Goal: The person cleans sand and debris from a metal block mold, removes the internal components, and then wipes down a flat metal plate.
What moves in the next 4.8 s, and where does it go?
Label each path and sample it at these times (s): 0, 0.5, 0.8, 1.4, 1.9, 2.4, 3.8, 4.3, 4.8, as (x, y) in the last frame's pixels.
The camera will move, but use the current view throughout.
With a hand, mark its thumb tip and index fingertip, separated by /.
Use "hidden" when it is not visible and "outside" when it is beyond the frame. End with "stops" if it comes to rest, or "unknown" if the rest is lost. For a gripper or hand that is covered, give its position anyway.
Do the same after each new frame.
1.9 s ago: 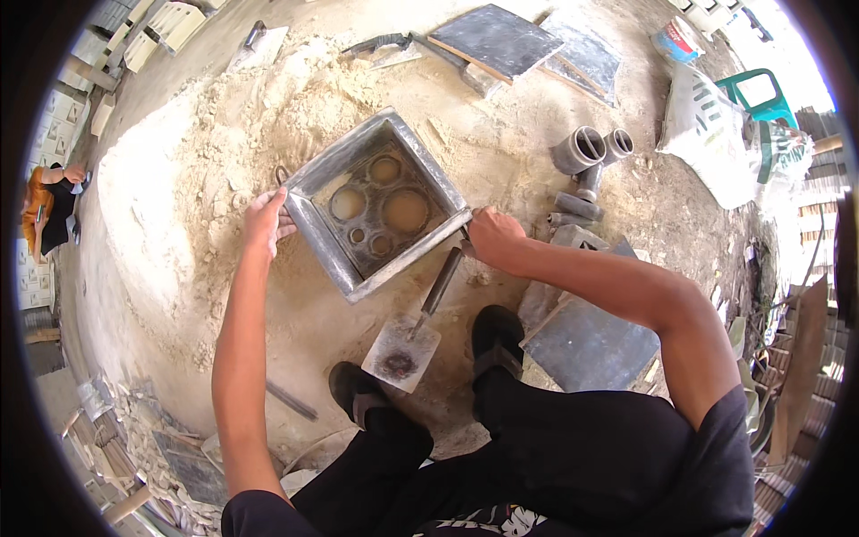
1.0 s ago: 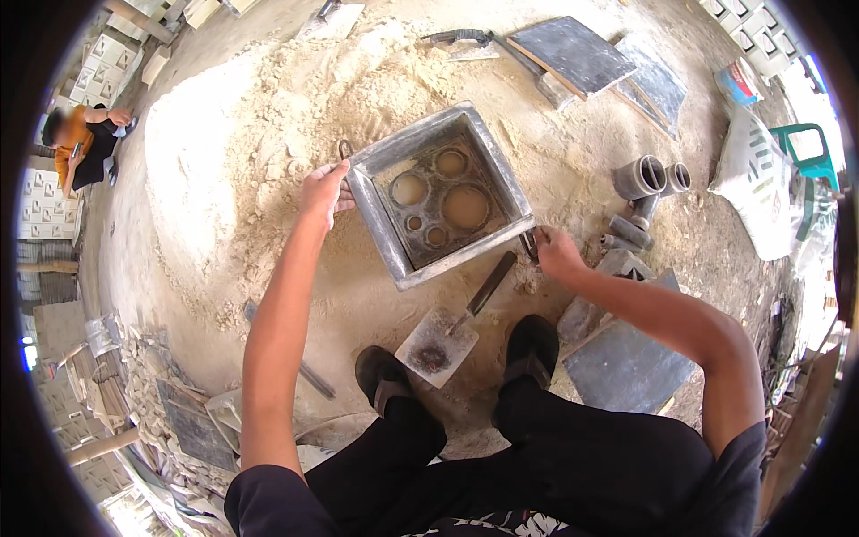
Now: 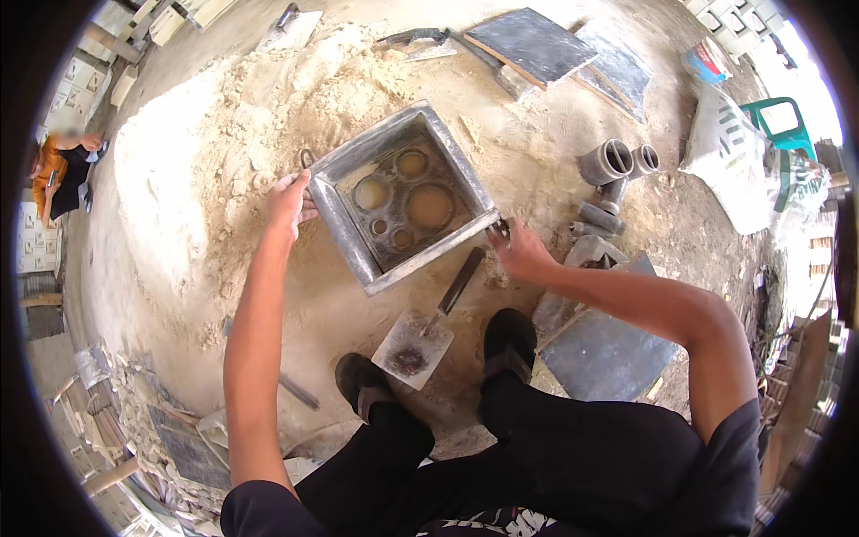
square metal block mold: (401, 197) (400, 197) (399, 198) (402, 196) (390, 171) (416, 152) (398, 141) (393, 176) (386, 177)
metal clamp with loop handle: (307, 160) (307, 160) (307, 160) (307, 160) (307, 160) (307, 160) (427, 242) (479, 230) (479, 215)
metal clamp with loop handle: (501, 230) (501, 234) (500, 233) hidden hidden (452, 70) (452, 70) hidden hidden
left hand: (306, 172)/(310, 182) (308, 170)/(312, 180) (305, 171)/(309, 180) (326, 167)/(309, 151) (325, 208)/(318, 205) (375, 201)/(360, 184) (417, 230)/(448, 184) (470, 235)/(464, 179) (461, 224)/(469, 161)
right hand: (489, 236)/(507, 228) (497, 248)/(515, 248) (492, 244)/(508, 257) (462, 224)/(468, 242) (460, 103)/(465, 123) (485, 145)/(506, 134) (405, 243)/(425, 237) (465, 249)/(476, 235) (468, 233)/(482, 224)

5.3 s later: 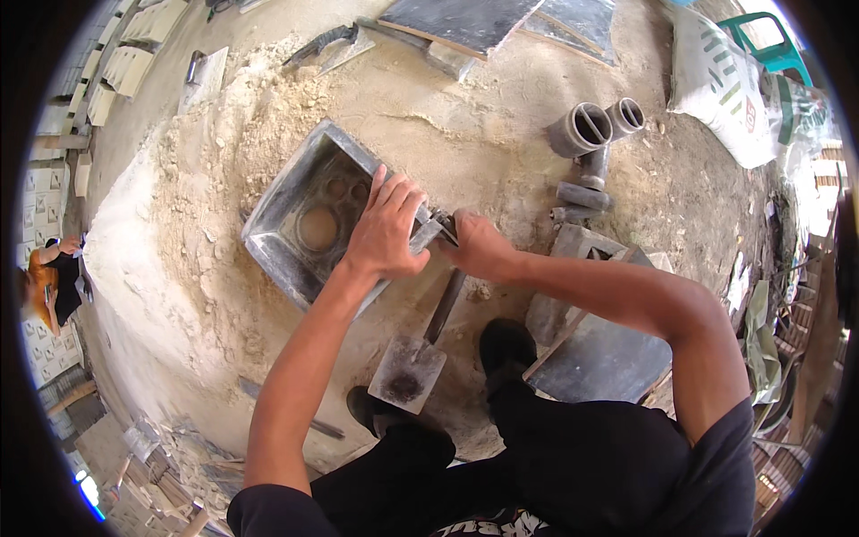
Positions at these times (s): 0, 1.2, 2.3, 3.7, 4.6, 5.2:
right hand: (440, 244)/(457, 224) (432, 241)/(445, 247) (430, 241)/(442, 236) (441, 243)/(456, 234) (439, 243)/(455, 219) (432, 237)/(449, 240)

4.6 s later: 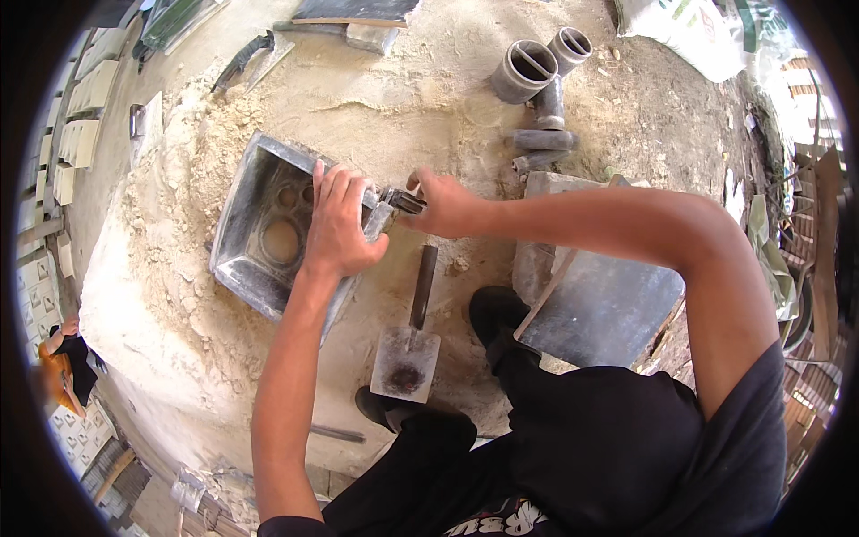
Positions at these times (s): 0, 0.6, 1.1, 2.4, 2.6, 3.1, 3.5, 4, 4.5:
right hand: (405, 223)/(417, 195) (396, 219)/(416, 218) (403, 218)/(427, 212) (393, 222)/(400, 220) (393, 222)/(404, 225) (386, 216)/(403, 216) (388, 214)/(407, 210) (408, 217)/(426, 214) (405, 218)/(425, 213)

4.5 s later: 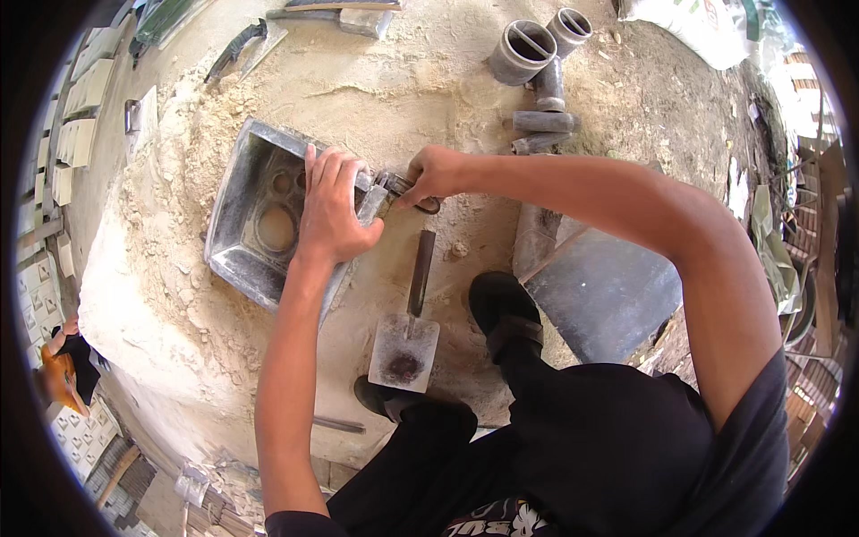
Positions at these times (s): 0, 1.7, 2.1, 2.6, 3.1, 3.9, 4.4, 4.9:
metal clamp with loop handle: (405, 191) (408, 190) (415, 183) (415, 182) (415, 187) (403, 150) (390, 161) (394, 160)
left hand: (371, 213)/(363, 171) (374, 213)/(365, 172) (375, 214)/(367, 167) (386, 213)/(352, 142) (374, 216)/(357, 147) (378, 212)/(359, 152) (384, 202)/(360, 155) (382, 191)/(369, 159)
right hand: (402, 203)/(422, 198) (397, 189)/(412, 201) (395, 172)/(412, 193) (402, 173)/(425, 198) (404, 192)/(414, 195) (415, 154)/(414, 140) (400, 173)/(378, 165) (399, 173)/(389, 161)

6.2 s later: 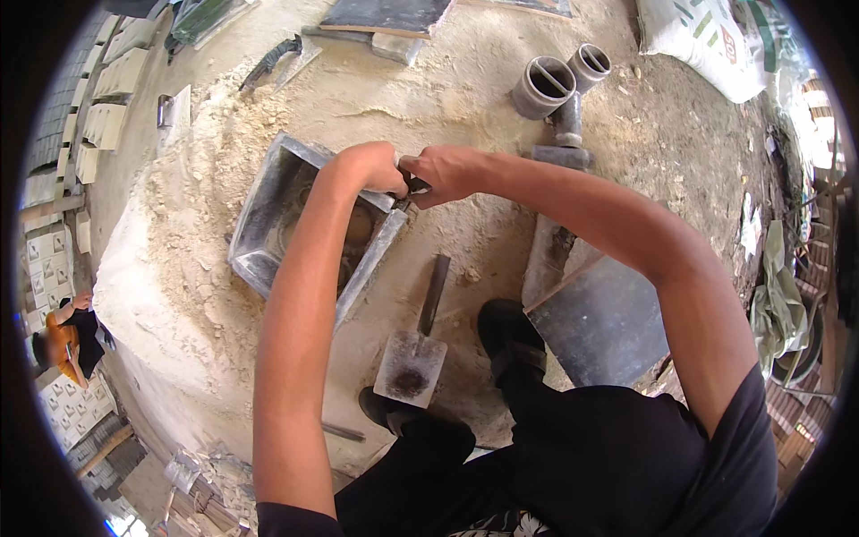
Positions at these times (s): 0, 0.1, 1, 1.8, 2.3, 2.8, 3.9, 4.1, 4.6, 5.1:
left hand: (395, 197)/(381, 185) (395, 197)/(379, 186) (390, 245)/(373, 215) (385, 230)/(390, 183) (391, 229)/(382, 178) stops

